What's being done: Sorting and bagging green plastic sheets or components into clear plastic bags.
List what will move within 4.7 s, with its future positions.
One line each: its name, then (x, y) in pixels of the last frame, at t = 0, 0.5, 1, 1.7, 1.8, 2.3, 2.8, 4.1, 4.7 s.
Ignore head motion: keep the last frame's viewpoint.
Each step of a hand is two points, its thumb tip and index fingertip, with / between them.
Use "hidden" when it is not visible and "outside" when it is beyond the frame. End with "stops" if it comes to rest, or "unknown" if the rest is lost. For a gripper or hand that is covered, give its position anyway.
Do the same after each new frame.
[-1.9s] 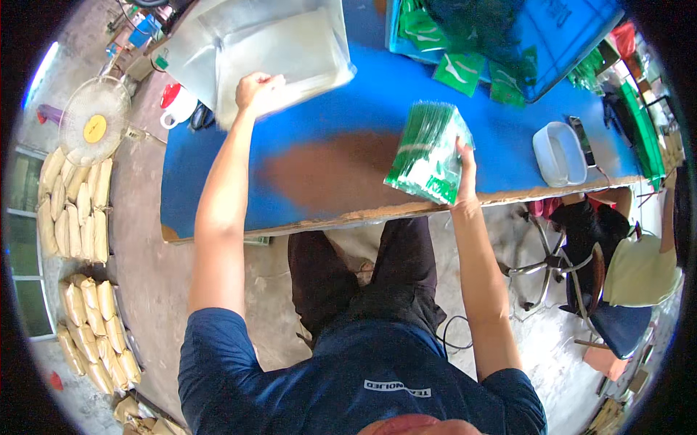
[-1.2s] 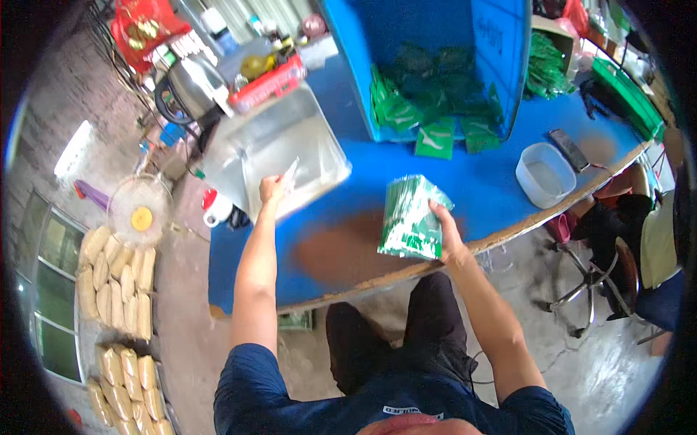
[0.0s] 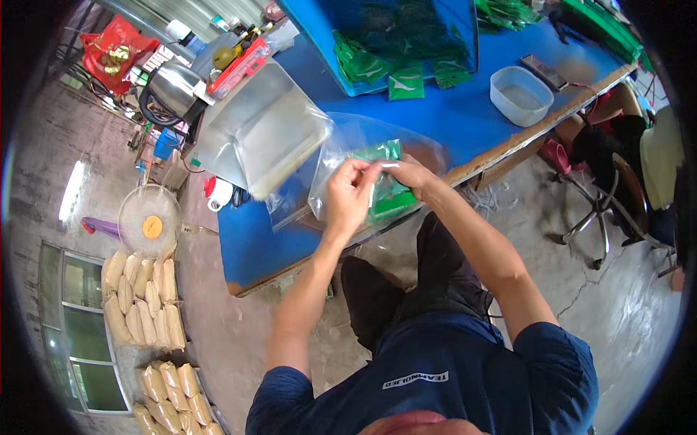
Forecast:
thick stack of green packets: (386, 183) (395, 182) (408, 190) (393, 224) (371, 204) (360, 225) (347, 196) (352, 191) (354, 191)
large clear plastic bag: (365, 174) (394, 176) (394, 182) (408, 222) (382, 190) (380, 217) (364, 198) (368, 214) (371, 214)
large clear plastic bag: (294, 201) (306, 195) (283, 148) hidden hidden hidden hidden hidden hidden
left hand: (377, 168)/(372, 173) (320, 208)/(313, 196) (310, 133)/(287, 122) (470, 154)/(472, 151) (478, 172)/(483, 143) (306, 223)/(342, 206) (327, 211)/(332, 205) (319, 204)/(316, 198) (318, 197)/(295, 173)
right hand: (374, 163)/(374, 169) (388, 165)/(385, 168) (400, 175)/(396, 171) (396, 168)/(389, 161) (382, 176)/(373, 171) (350, 177)/(350, 206) (380, 166)/(349, 182) (361, 200)/(370, 200) (376, 229)/(363, 228)

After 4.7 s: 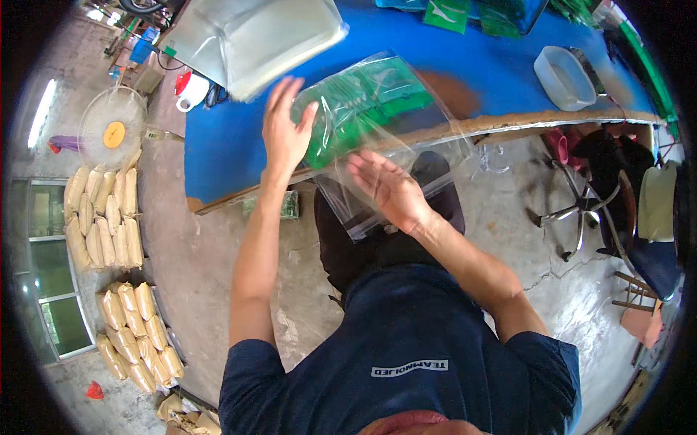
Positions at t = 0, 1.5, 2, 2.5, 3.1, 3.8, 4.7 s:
thick stack of green packets: (362, 109) (363, 113) (320, 65) (316, 72) (347, 100) (308, 97) (303, 97)
large clear plastic bag: (376, 139) (374, 146) (293, 30) (295, 45) (363, 143) (332, 130) (316, 112)
loose pile of green packets: (463, 9) (463, 9) (463, 9) (463, 9) (463, 9) (463, 9) outside
left hand: (313, 107)/(293, 73) (324, 194)/(325, 190) (198, 58)/(208, 54) (203, 74)/(212, 63) (335, 129)/(321, 95) (300, 113)/(284, 75) outside
right hand: (378, 159)/(361, 154) (460, 141)/(456, 136) outside outside (456, 135)/(450, 125) (506, 79)/(522, 67) outside

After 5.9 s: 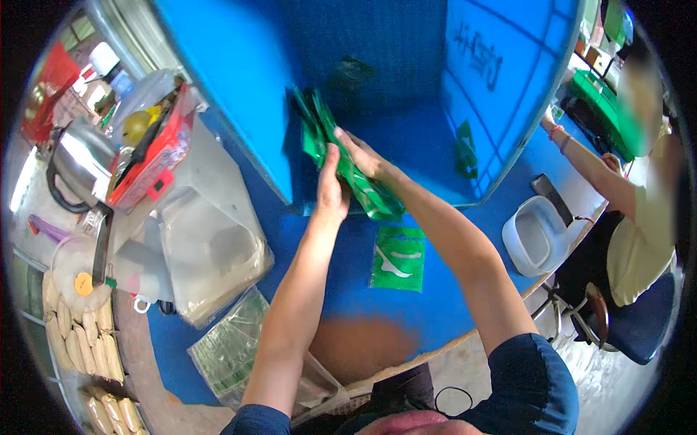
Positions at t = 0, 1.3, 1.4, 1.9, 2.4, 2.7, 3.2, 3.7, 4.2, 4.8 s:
thick stack of green packets: (232, 348) (232, 348) (232, 348) (232, 348) (232, 348) (232, 348) (232, 348) (232, 348) (232, 348) (242, 330)
large clear plastic bag: (251, 364) (251, 364) (251, 364) (251, 364) (251, 364) (251, 364) (251, 364) (251, 364) (251, 364) (266, 358)
loose pile of green packets: (346, 161) (365, 250) (365, 250) (365, 250) (365, 250) (365, 250) (365, 250) (365, 250) (365, 250) (367, 281)
green and clear packet: (466, 150) (435, 167) (485, 157) (376, 214) hidden hidden hidden hidden hidden hidden
green and clear packet: hidden (372, 156) (372, 156) (372, 156) (363, 112) (319, 132) (313, 205) hidden hidden hidden
green and clear packet: (351, 74) (351, 74) (351, 74) (351, 74) (351, 74) (351, 74) (351, 74) (373, 73) (373, 216) hidden
left hand: (328, 145)/(345, 139) (340, 288)/(309, 262) (372, 284)/(340, 256) (363, 305)/(320, 275) (377, 314)/(335, 279) (369, 314)/(325, 280) (375, 312)/(326, 282) (388, 320)/(353, 282) (385, 309)/(341, 276) (248, 343)/(210, 324)
right hand: (337, 129)/(335, 131) (446, 139)/(446, 132) (472, 121)/(474, 114) (364, 202)/(373, 177) (349, 98)/(349, 87) (355, 117)/(354, 113) (321, 158)/(330, 159) (370, 71)/(388, 57) (385, 207)/(370, 181) (342, 283)/(336, 242)

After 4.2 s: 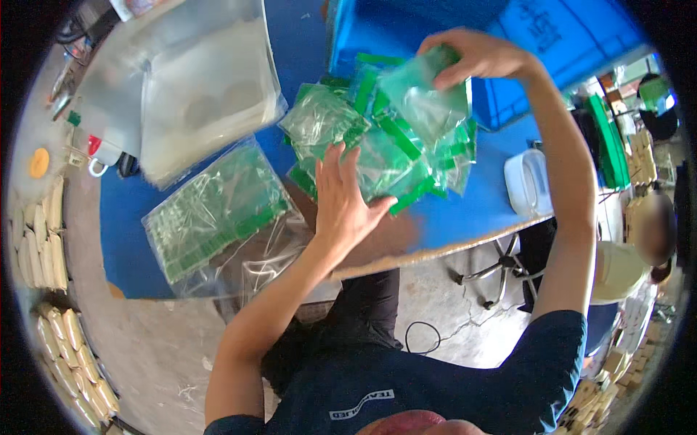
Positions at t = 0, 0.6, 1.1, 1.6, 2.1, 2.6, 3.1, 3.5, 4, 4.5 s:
thick stack of green packets: (216, 212) (216, 210) (186, 194) (173, 211) stops
large clear plastic bag: (232, 234) (238, 249) (195, 230) (182, 248) stops
loose pile of green packets: (379, 136) (382, 159) (399, 160) (385, 182) stops
small bunch of green packets: hidden hidden hidden (317, 185) (299, 246) (284, 243) (304, 268) (284, 283) (289, 279) (297, 292)
green and clear packet: hidden hidden hidden (374, 219) (374, 219) (374, 219) (374, 219) (374, 219) (375, 223) (308, 305)
left hand: (390, 200)/(361, 149) (230, 212)/(185, 186) (183, 218)/(150, 191) (287, 311)/(296, 314) (294, 311)/(293, 308) (305, 322)/(306, 319) (317, 300)/(310, 275) (290, 302)/(283, 278) (295, 300)/(286, 278) (288, 307)/(292, 282)
right hand: (438, 89)/(419, 68) (350, 163)/(355, 118) (351, 129)/(401, 97) (291, 245)/(300, 193) (312, 287)/(304, 264) (274, 278)/(268, 262) (334, 286)/(330, 274) (347, 237)/(361, 212) (356, 241)/(367, 215) (348, 304)/(325, 309)

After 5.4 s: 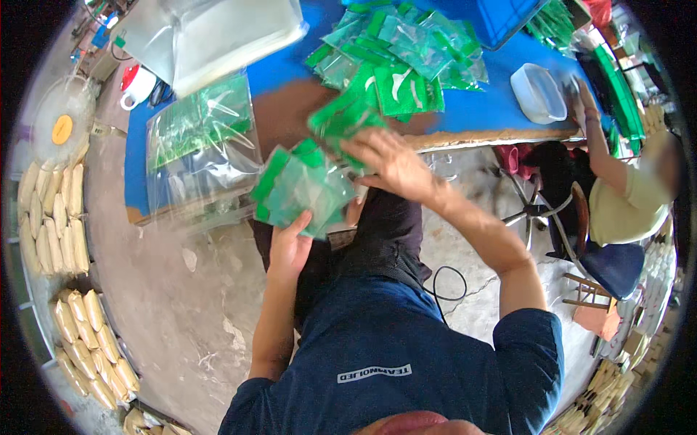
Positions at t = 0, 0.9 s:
small bunch of green packets: (302, 188) (299, 205)
left hand: (307, 213)/(298, 188) (302, 228)/(298, 202)
right hand: (362, 175)/(349, 136) (347, 76)/(384, 64)

